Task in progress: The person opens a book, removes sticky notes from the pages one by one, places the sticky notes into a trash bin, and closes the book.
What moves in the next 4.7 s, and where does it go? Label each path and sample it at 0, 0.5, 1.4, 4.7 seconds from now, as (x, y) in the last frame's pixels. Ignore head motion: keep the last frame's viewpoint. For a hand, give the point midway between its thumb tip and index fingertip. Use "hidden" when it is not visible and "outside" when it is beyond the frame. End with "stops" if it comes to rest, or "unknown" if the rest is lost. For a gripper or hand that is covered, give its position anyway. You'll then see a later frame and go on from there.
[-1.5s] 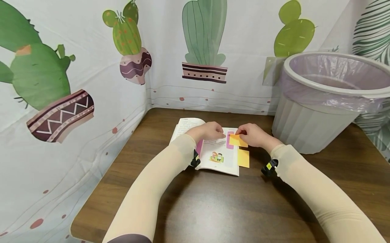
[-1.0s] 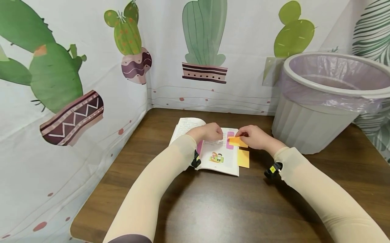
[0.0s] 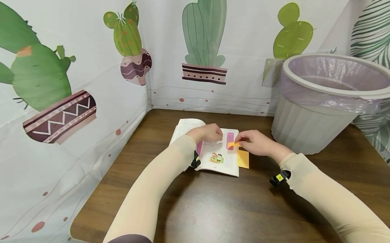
orange-yellow sticky note: (234, 144) (235, 146) (255, 121) (320, 81)
right hand: (233, 143) (233, 143) (246, 116) unknown

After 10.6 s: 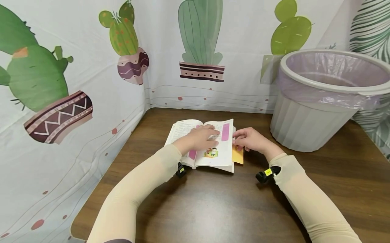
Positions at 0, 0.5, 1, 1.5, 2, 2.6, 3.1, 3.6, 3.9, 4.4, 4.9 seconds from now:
left hand: (215, 137) (206, 139) (193, 146) (180, 149) (171, 149) (171, 150) (166, 149) (164, 147) (161, 145) (171, 138) (196, 131)
right hand: (228, 140) (224, 134) (214, 128) (206, 125) (199, 125) (194, 129) (190, 133) (189, 135) (189, 135) (190, 134) (197, 134)

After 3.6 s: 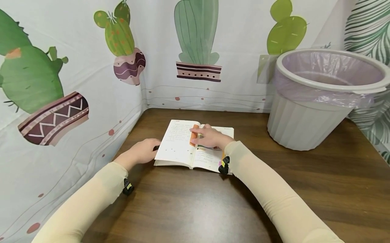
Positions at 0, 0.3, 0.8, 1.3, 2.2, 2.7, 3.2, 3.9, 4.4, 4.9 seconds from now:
orange-yellow sticky note: (228, 155) (228, 155) (228, 155) (228, 155) (228, 155) (230, 153) (230, 153) (229, 155) (222, 158) (220, 161)
left hand: (161, 148) (158, 145) (168, 138) (193, 131) (217, 127) (217, 130) (217, 133) stops
right hand: (187, 135) (187, 135) (188, 134) (194, 134) (218, 148) (229, 149) (231, 148) (228, 149) (226, 155) (228, 153)

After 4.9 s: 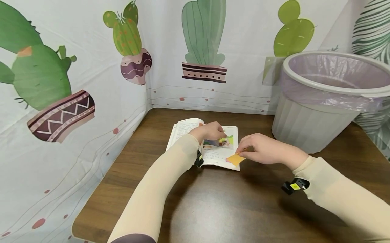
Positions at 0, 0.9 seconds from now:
orange-yellow sticky note: (236, 159) (289, 71)
right hand: (233, 154) (285, 62)

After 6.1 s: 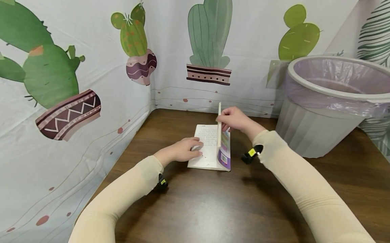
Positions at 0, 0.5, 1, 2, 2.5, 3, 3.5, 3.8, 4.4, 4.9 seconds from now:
paperback book with purple cover: (215, 144) (210, 145) (211, 146) (213, 145) (213, 145) (218, 145) (221, 140) (222, 142) (229, 142) (243, 139)
left hand: (199, 148) (191, 147) (189, 147) (191, 147) (197, 148) (202, 147) (205, 147) stops
right hand: (214, 122) (194, 131) (192, 137) (217, 138) (229, 143) (227, 144) (227, 137) (231, 136) (238, 137) (248, 128)

